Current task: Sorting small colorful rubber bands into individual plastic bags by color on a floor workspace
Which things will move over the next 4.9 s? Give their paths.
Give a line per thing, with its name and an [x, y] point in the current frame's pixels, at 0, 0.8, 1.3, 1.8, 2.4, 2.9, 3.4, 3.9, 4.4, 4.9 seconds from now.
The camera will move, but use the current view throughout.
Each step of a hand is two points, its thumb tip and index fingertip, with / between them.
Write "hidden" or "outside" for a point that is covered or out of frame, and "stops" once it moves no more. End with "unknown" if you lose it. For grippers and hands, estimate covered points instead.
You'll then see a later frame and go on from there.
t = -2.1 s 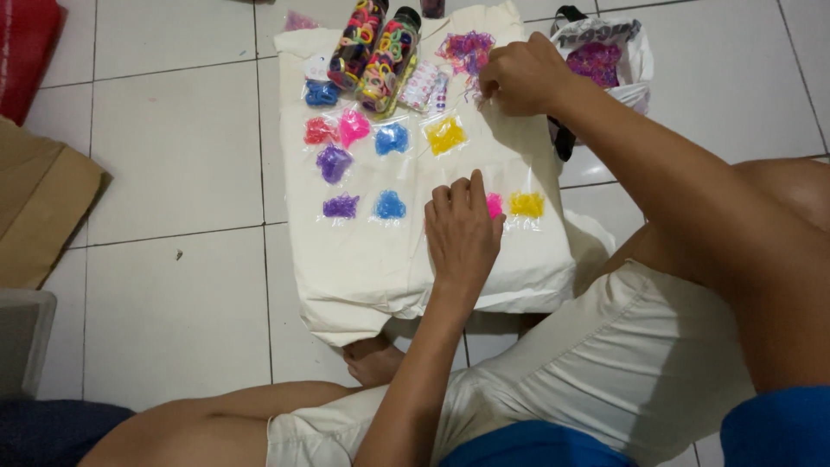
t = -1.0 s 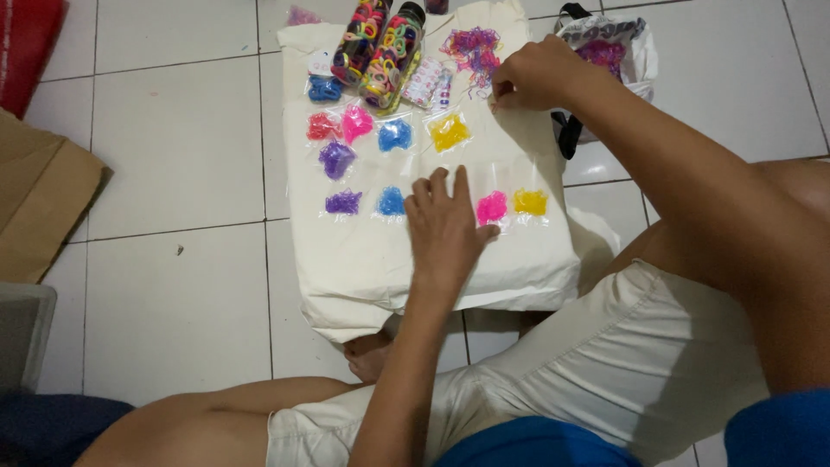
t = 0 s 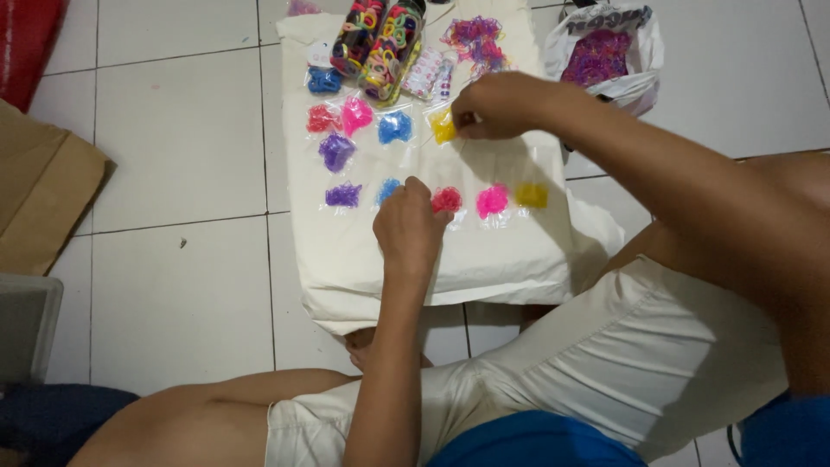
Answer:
small bag of red rubber bands: [446, 200] [445, 184] [452, 169] [456, 166] [445, 169] [454, 203] [456, 203] hidden hidden hidden
left hand: [446, 217]/[422, 208] [445, 203]/[432, 190] [463, 181]/[452, 169] [469, 179]/[452, 153] [460, 180]/[446, 150] [459, 213]/[446, 175] [457, 210]/[441, 166] [487, 220]/[467, 161] [495, 221]/[464, 160] [495, 221]/[465, 158]
right hand: [472, 133]/[469, 130] [464, 169]/[460, 168] [474, 150]/[470, 145] [502, 158]/[475, 152] [452, 89]/[465, 104] [527, 72]/[515, 53] [513, 70]/[515, 70] [510, 98]/[501, 91] [497, 162]/[486, 158] [497, 160]/[483, 165]

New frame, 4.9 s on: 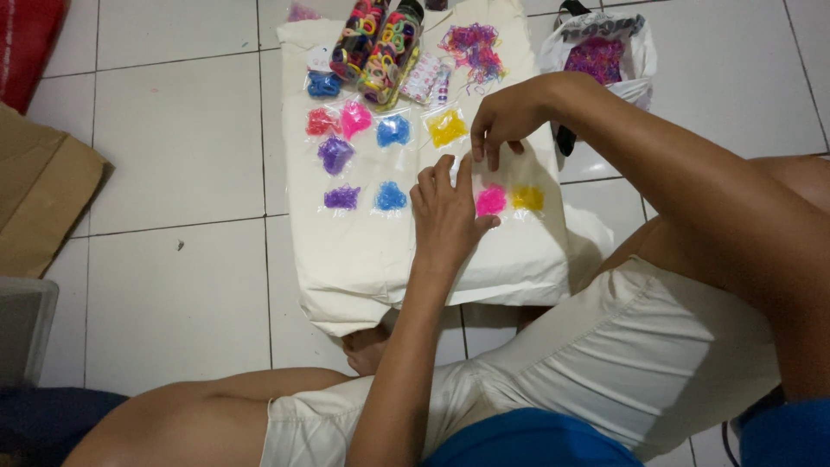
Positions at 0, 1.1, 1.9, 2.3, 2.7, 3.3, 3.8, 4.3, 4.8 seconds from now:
small bag of pink rubber bands: [490, 198] [490, 198] [497, 181] [483, 188] [489, 199] [498, 214] stops
left hand: [495, 220]/[466, 158] [494, 218]/[467, 158] [516, 194]/[477, 137] [497, 197]/[487, 177] [497, 216]/[482, 169] [503, 222]/[483, 170] [500, 220]/[482, 166] [500, 221]/[476, 187] [370, 203]/[328, 166]
right hand: [498, 160]/[484, 165] [517, 89]/[509, 84] [514, 147]/[517, 147] [539, 58]/[535, 56] [490, 89]/[493, 81] [483, 84]/[481, 89] [480, 90]/[490, 89] [488, 112]/[494, 110] [477, 137]/[477, 133]

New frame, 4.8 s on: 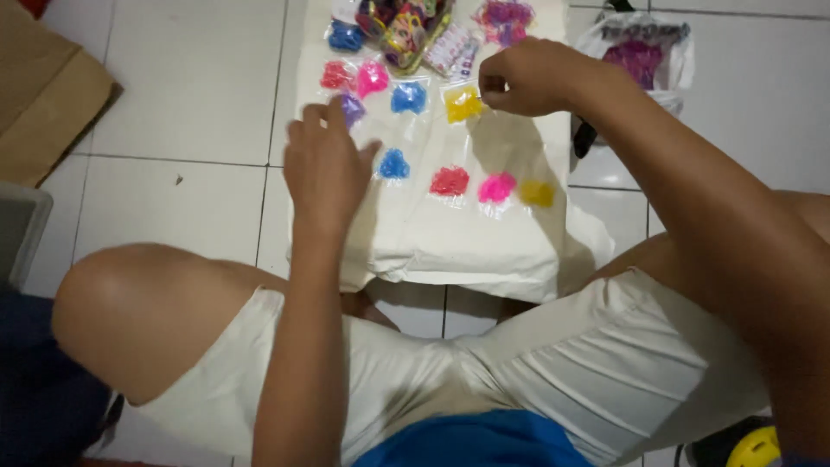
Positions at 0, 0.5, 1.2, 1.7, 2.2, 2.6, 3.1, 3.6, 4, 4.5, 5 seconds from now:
small bag of purple rubber bands: [351, 131] [356, 122] [511, 119] [511, 119] [505, 126] [494, 129] [357, 105] [333, 136] [322, 149] stops
single purple rubber band: hidden [566, 64] [555, 78] [521, 109] hidden hidden hidden hidden hidden hidden hidden
left hand: [376, 145]/[338, 100] [371, 130]/[353, 107] [521, 144]/[510, 88] [522, 150]/[508, 81] [521, 154]/[512, 83] [522, 158]/[514, 85] [391, 110]/[372, 77] [341, 146]/[342, 124] [338, 148]/[336, 121] [337, 144]/[335, 130] [340, 144]/[335, 132]
right hand: [496, 93]/[497, 90] [586, 72]/[587, 57] [577, 81]/[578, 66] [590, 121]/[539, 104] [580, 121]/[536, 111] [585, 121]/[534, 122] [584, 20]/[550, 12] [535, 55]/[532, 38] [532, 66]/[526, 59] [543, 52]/[532, 48] [540, 64]/[532, 58]

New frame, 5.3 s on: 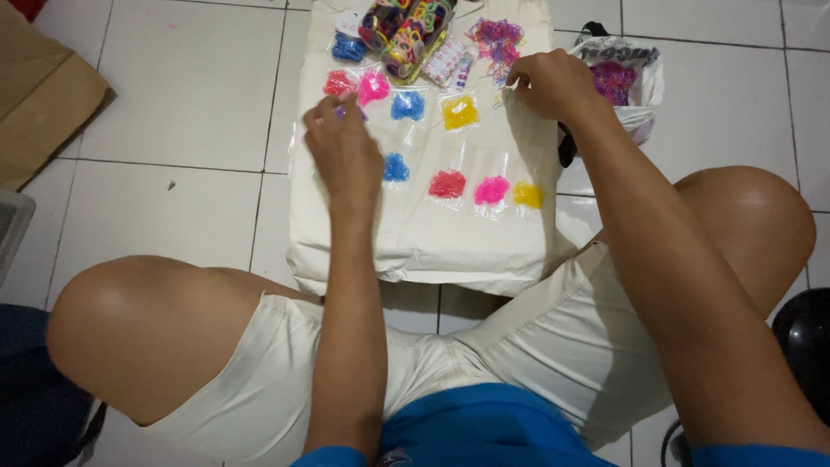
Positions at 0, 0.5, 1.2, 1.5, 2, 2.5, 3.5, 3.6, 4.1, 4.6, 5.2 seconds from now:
small bag of blue rubber bands: [394, 167] [394, 167] [394, 167] [394, 167] [394, 167] [394, 167] [394, 167] [394, 167] [397, 160] [435, 130] [455, 126]
left hand: [369, 142]/[359, 100] [455, 162]/[461, 134] [458, 147]/[460, 145] [459, 146]/[458, 149] [459, 147]/[460, 151] [459, 150]/[460, 150] [405, 142]/[414, 117] [372, 143]/[375, 122] [399, 168]/[379, 152] [440, 149]/[434, 118] [456, 147]/[451, 106]
right hand: [530, 88]/[515, 83] [520, 107]/[511, 97] [531, 94]/[526, 90] [525, 94]/[524, 93] [525, 114]/[518, 106] [521, 110]/[512, 100] [518, 117]/[517, 112] [520, 117]/[517, 111] [519, 117]/[517, 112] [480, 97]/[480, 89] [519, 119]/[483, 105]

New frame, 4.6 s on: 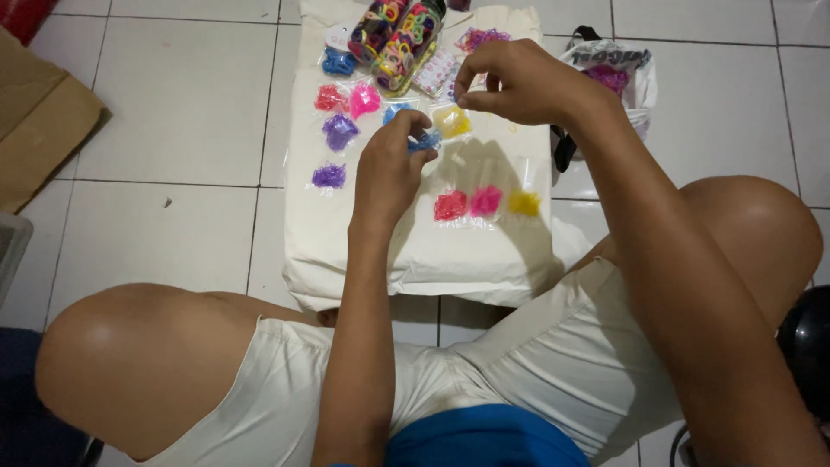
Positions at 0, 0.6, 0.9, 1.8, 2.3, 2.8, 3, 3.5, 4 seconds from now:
small bag of blue rubber bands: [423, 141] [443, 139] [450, 150] [410, 172] [398, 185] stops
left hand: [431, 158]/[423, 129] [446, 157]/[439, 116] [467, 170]/[450, 105] [410, 185]/[396, 150] [399, 187]/[386, 165] [434, 162]/[438, 141] [415, 154]/[414, 132] [500, 212]/[491, 150] [521, 213]/[503, 153]
right hand: [469, 106]/[468, 98] [508, 128]/[472, 114] [483, 132]/[470, 130] [498, 104]/[500, 105] [509, 110]/[510, 109] [521, 130]/[517, 118] [519, 130]/[516, 115] [524, 132]/[518, 121] [546, 157]/[535, 149]

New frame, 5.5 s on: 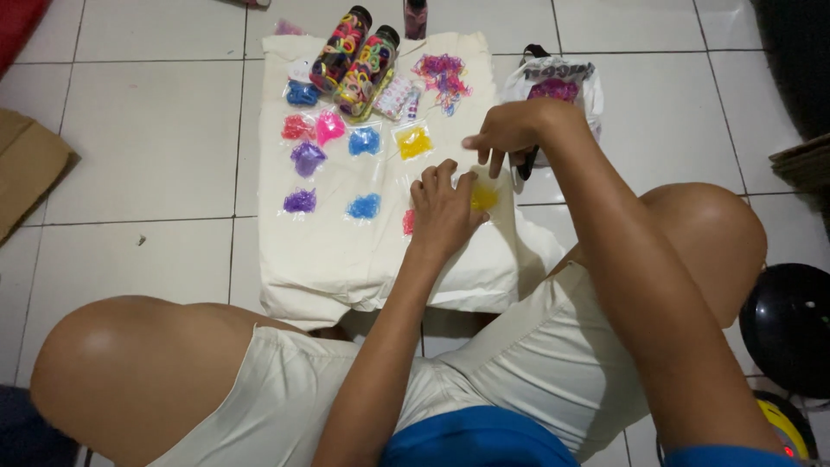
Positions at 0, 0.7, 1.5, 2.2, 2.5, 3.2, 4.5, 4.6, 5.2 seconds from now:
small bag of purple rubber bands: [300, 201] [300, 201] [300, 201] [300, 201] [300, 201] [300, 201] [311, 192] [309, 195] [290, 182]
left hand: [483, 216]/[472, 176] [482, 214]/[469, 170] [483, 216]/[467, 168] [486, 217]/[465, 173] [490, 219]/[469, 171] [488, 220]/[469, 172] [317, 195]/[285, 169] [319, 199]/[287, 180] [301, 191]/[279, 176]
right hand: [480, 153]/[487, 165] [491, 159]/[491, 161] [483, 130]/[483, 137] [471, 114]/[475, 88] [472, 115]/[467, 103] [488, 125]/[476, 117] [480, 130]/[461, 129] [479, 125]/[463, 127] [470, 134]/[465, 130]

